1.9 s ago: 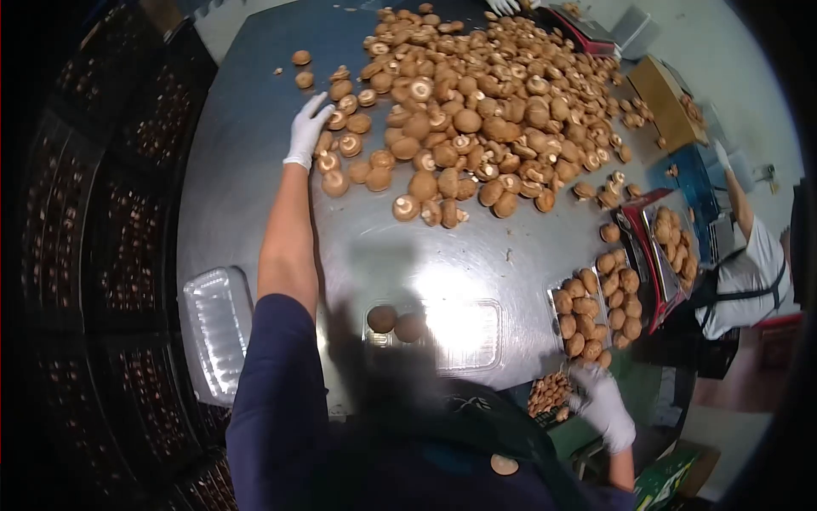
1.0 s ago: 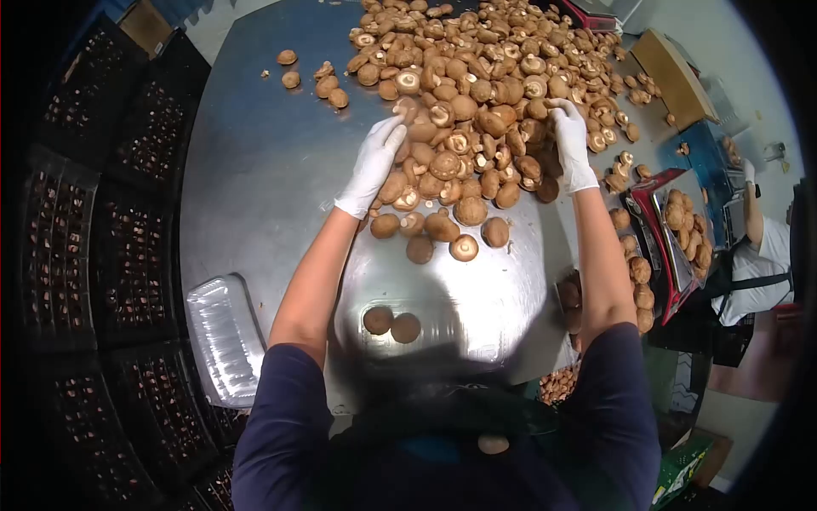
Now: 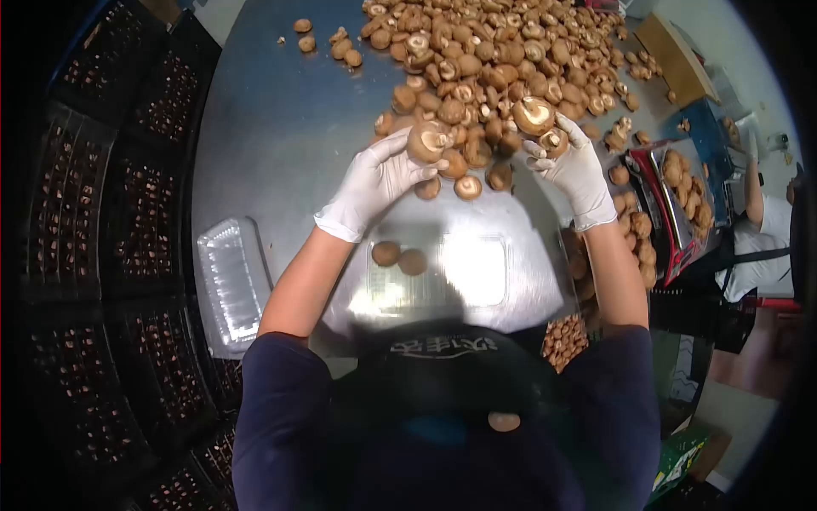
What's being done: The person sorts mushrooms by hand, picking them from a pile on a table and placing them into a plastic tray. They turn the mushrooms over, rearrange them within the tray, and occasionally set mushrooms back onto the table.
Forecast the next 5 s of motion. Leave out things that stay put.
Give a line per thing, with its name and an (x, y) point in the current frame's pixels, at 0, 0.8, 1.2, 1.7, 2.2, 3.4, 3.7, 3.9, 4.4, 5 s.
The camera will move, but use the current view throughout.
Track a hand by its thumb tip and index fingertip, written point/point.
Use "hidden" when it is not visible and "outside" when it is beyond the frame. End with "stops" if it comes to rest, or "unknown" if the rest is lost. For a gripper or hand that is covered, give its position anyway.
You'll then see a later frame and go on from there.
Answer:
round brown mushroom: (428, 141) (436, 246) (429, 247) stops
large brown mushroom: (534, 115) (467, 254) stops
small brown mushroom: (553, 141) (497, 257) (493, 253) (489, 247) stops
round brown mushroom: (426, 187) (426, 187) (426, 187) (404, 219) (381, 283) stops
large brown mushroom: (450, 164) (450, 164) (450, 164) (450, 164) (450, 164) (456, 155) (483, 186) (454, 250) hidden hidden
round brown mushroom: (422, 165) (422, 165) (422, 165) (422, 165) (422, 165) (427, 162) (399, 216) (408, 270) (406, 282) (406, 282)
large brown mushroom: (374, 162) (374, 162) (374, 162) (374, 162) (374, 162) (374, 162) (374, 162) (374, 162) (374, 162) (363, 148)
left hand: (400, 133)/(431, 129) (440, 264)/(440, 233) (440, 233)/(429, 200) (410, 234)/(402, 201) (391, 301)/(378, 269) (425, 169)/(428, 147) (395, 229)/(403, 204) (409, 284)/(401, 249) (377, 244)/(367, 218) (370, 139)/(372, 135)
right hand: (563, 114)/(530, 107) (478, 264)/(490, 224) (471, 262)/(473, 220) (502, 201)/(512, 167) (542, 310)/(548, 277) (462, 167)/(462, 143) (507, 181)/(475, 187) (467, 259)/(459, 236) (561, 350)/(564, 322) (398, 187)/(394, 157)

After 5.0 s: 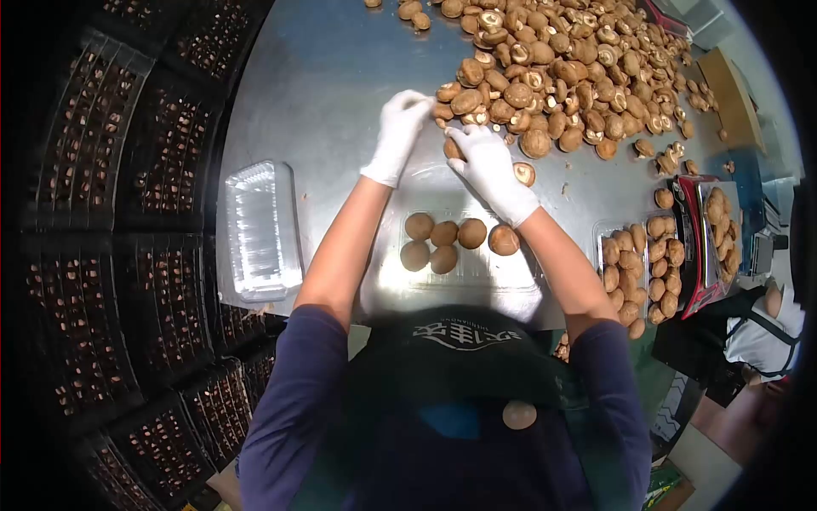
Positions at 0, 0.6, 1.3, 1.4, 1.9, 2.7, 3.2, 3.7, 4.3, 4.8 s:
clear plastic tray: (470, 252) (470, 252) (470, 252) (470, 252) (470, 252) (470, 252) (470, 252) (481, 248) (709, 241) (721, 233)
round brown mushroom: (472, 233) (472, 233) (472, 233) (472, 233) (472, 233) (472, 233) (472, 233) (477, 227) (721, 227) hidden
large brown mushroom: (503, 239) (503, 239) (503, 239) (503, 239) (503, 239) (503, 239) (503, 239) (506, 232) (724, 243) hidden
small brown mushroom: (535, 241) (535, 241) (535, 241) (535, 241) (535, 241) (535, 241) (535, 241) (539, 237) (736, 259) hidden
round brown mushroom: (415, 255) (415, 255) (415, 255) (415, 255) (415, 255) (415, 255) (415, 255) (423, 255) (704, 222) hidden
round brown mushroom: (443, 259) (443, 259) (443, 259) (443, 259) (443, 259) (443, 259) (447, 259) (450, 258) (708, 234) hidden
round brown mushroom: (454, 147) (564, 218) (503, 276) (504, 277) (513, 286) (513, 286) (513, 286) (517, 288) hidden hidden
large brown mushroom: (424, 112) (446, 170) (476, 259) (476, 259) (477, 261) (478, 264) (477, 263) (476, 262) (716, 249) hidden
round brown mushroom: hidden hidden (449, 244) (495, 264) (524, 270) (532, 263) (532, 263) (534, 261) (728, 274) hidden
brown mushroom with white stem: hidden (472, 137) (472, 137) (472, 137) (472, 137) (504, 186) (511, 267) (508, 261) (724, 264) hidden
left hand: (432, 105)/(434, 101) (480, 229)/(493, 210) (457, 264)/(469, 222) (494, 283)/(509, 239) (474, 280)/(483, 246) (500, 194)/(510, 173) (496, 255)/(512, 251) (399, 246)/(407, 240) (685, 203)/(687, 201) (421, 175)/(415, 144)
right hand: (452, 160)/(453, 128) (578, 205)/(549, 203) (502, 287)/(511, 259) (514, 296)/(524, 265) (518, 278)/(529, 256) (557, 278)/(561, 266) (550, 270)/(554, 255) (544, 279)/(546, 258) (725, 286)/(725, 273) (713, 319)/(715, 307)

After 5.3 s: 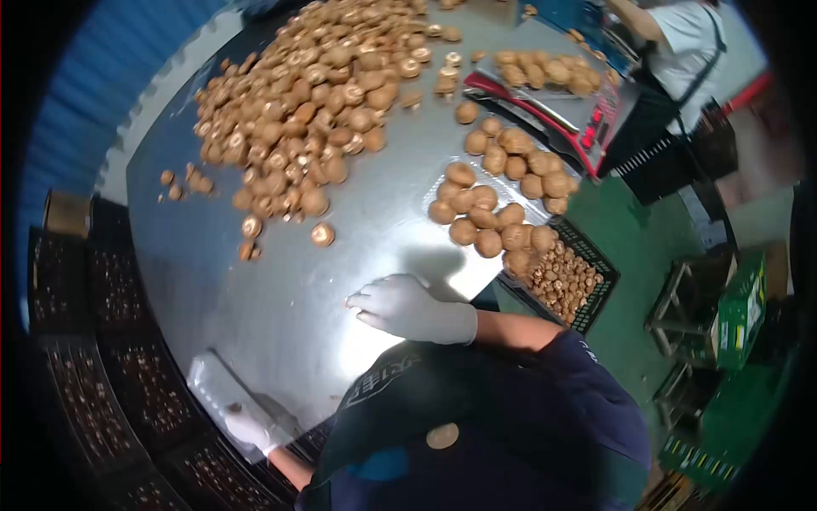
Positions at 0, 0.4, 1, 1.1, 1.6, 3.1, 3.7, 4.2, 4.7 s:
brown mushroom with white stem: (323, 234) (323, 234) (347, 158) (361, 150) (571, 41) hidden hidden hidden hidden
large brown mushroom: hidden (303, 207) (306, 197) (315, 197) (273, 229) (306, 332) stops
round brown mushroom: hidden hidden hidden hidden (315, 231) (317, 235) (324, 304) (336, 301) (334, 296)
small brown mushroom: hidden (247, 249) (247, 249) (247, 249) (247, 249) (247, 249) (268, 279) (314, 313) (316, 312)
left hand: (238, 402)/(232, 403) (341, 359)/(340, 346) (324, 213)/(308, 194) (325, 210)/(309, 190) (277, 236)/(274, 215) (316, 342)/(296, 323) (270, 285)/(261, 267) (308, 313)/(293, 293) (244, 226)/(251, 215)
right hand: (367, 314)/(357, 301) (363, 224)/(357, 209) (350, 158)/(335, 155) (373, 145)/(348, 148) (568, 49)/(578, 30) (321, 250)/(306, 230) (326, 318)/(310, 299) (341, 309)/(334, 294) (283, 198)/(263, 180)

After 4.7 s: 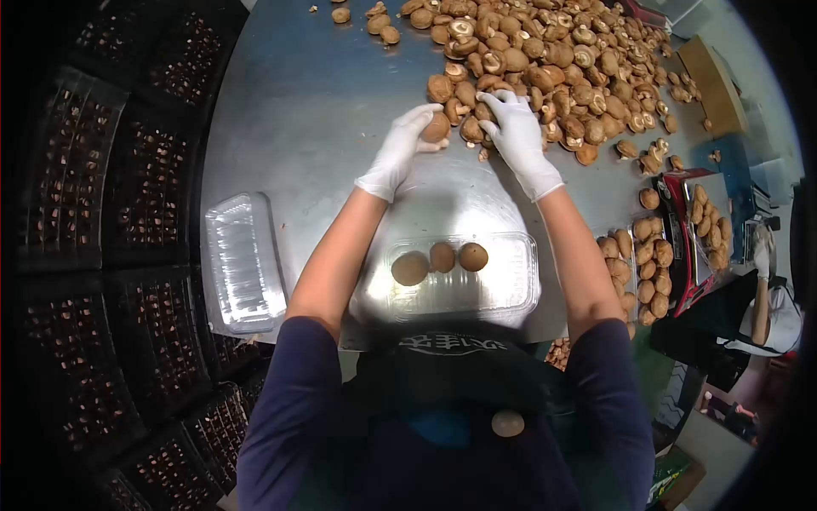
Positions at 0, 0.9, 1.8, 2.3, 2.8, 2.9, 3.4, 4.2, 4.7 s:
round brown mushroom: (434, 126) (447, 152) (475, 294) (467, 288) (461, 285) stops
brown mushroom with white stem: (488, 112) (551, 175) (521, 259) (511, 252) stops
round brown mushroom: hidden hidden (478, 252) (497, 289) (492, 280) stops
round brown mushroom: hidden hidden (437, 146) (437, 146) (437, 135) (436, 133) (408, 255) (403, 304) (403, 304)
round brown mushroom: hidden hidden hidden hidden (537, 147) (536, 145) (534, 215) (441, 297) (441, 297)
round brown mushroom: hidden hidden hidden hidden (449, 114) (449, 114) (449, 114) (449, 114) (456, 175)
small brown mushroom: hidden hidden hidden hidden hidden hidden (489, 151) (492, 147) (526, 196)
left hand: (429, 114)/(438, 109) (450, 117)/(466, 119) (482, 247)/(489, 224) (463, 281)/(472, 255) (441, 150)/(442, 123) (436, 142)/(438, 116) (418, 273)/(419, 226) (437, 152)/(446, 123) (457, 192)/(464, 169)
right hand: (485, 125)/(483, 93) (575, 172)/(544, 167) (514, 294)/(529, 260) (496, 303)/(513, 274) (539, 190)/(547, 162) (536, 166)/(541, 138) (538, 231)/(534, 192) (505, 163)/(499, 132) (535, 201)/(534, 188)

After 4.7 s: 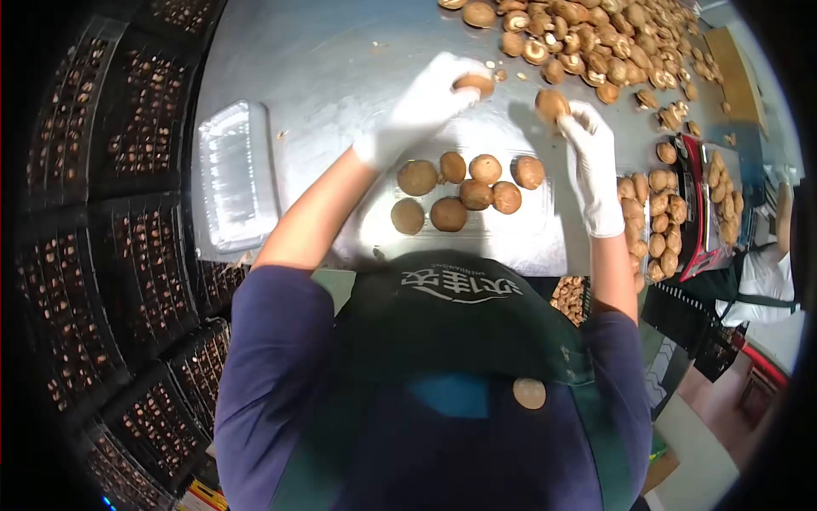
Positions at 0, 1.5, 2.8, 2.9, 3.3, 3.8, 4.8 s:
round brown mushroom: (474, 86) (434, 189) stops
small brown mushroom: (551, 106) (523, 172) (506, 175) stops
left hand: (476, 96)/(485, 75) (440, 205)/(446, 183) (384, 177)/(391, 166) (383, 177)/(388, 166) (469, 138)/(475, 117) (366, 187)/(368, 172) (394, 158)/(396, 139)
right hand: (559, 117)/(558, 105) (520, 184)/(531, 158) (589, 120)/(595, 100) (583, 121)/(591, 102) (577, 166)/(576, 141) (527, 223)/(549, 190) (618, 131)/(625, 110)

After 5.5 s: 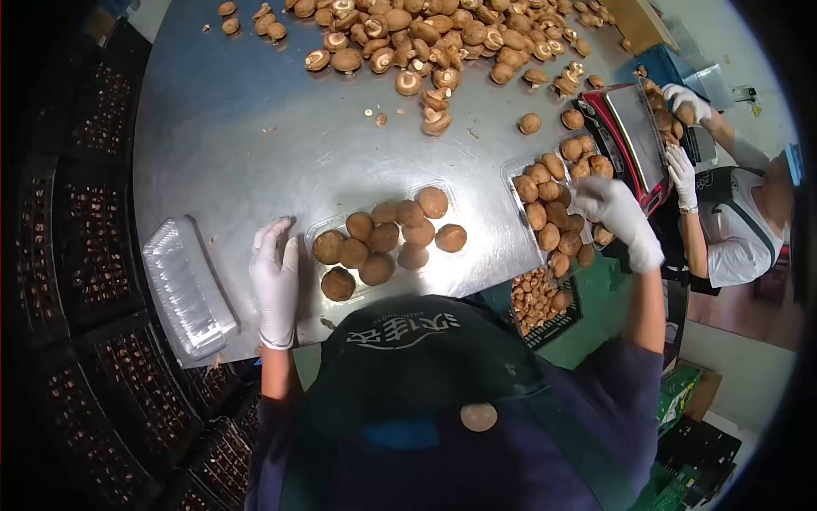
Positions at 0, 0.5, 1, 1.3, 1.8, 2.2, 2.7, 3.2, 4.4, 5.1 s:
clear plastic tray: (386, 243) (386, 243) (386, 243) (385, 239) (534, 174) (639, 139) (651, 141) stops
clear plastic tray: hidden hidden hidden hidden hidden hidden hidden hidden (431, 244) (513, 249)
large brown mushroom: (329, 247) (329, 247) (329, 247) (331, 242) (471, 133) (620, 102) (635, 109) stops
small brown mushroom: (360, 226) (360, 226) (360, 226) (361, 222) (517, 136) hidden hidden hidden hidden hidden
round brown mushroom: (337, 284) (337, 284) (337, 284) (339, 281) (460, 183) (609, 120) (633, 127) (633, 127) (633, 127) hidden
round brown mushroom: (375, 268) (375, 268) (375, 268) (377, 265) (511, 193) (630, 142) (649, 147) (649, 147) (649, 147) hidden
round brown mushroom: (354, 253) (354, 253) (354, 253) (354, 248) (503, 156) hidden hidden hidden hidden hidden
round brown mushroom: hidden (457, 182) (393, 250) (393, 248) (547, 183) (650, 146) (667, 149) (667, 149) (667, 149) hidden
oval brown mushroom: (451, 238) (451, 238) (451, 238) (449, 238) (590, 216) (666, 181) (681, 181) (681, 181) (665, 171) (679, 184)
left hand: (291, 242)/(287, 224) (294, 267)/(285, 252) (314, 272)/(313, 255) (319, 261)/(319, 251) (459, 147)/(454, 131) (615, 99)/(618, 102) (202, 270)/(186, 263) (203, 297)/(195, 299) (456, 228)/(452, 203) (657, 161)/(667, 155)
right hand: (575, 201)/(574, 182) (447, 203)/(446, 164) (458, 222)/(457, 200) (465, 217)/(460, 201) (604, 199)/(601, 184) (670, 179)/(667, 171) (651, 225)/(649, 211) (418, 255)/(412, 244) (660, 169)/(669, 160) (687, 198)/(685, 193)

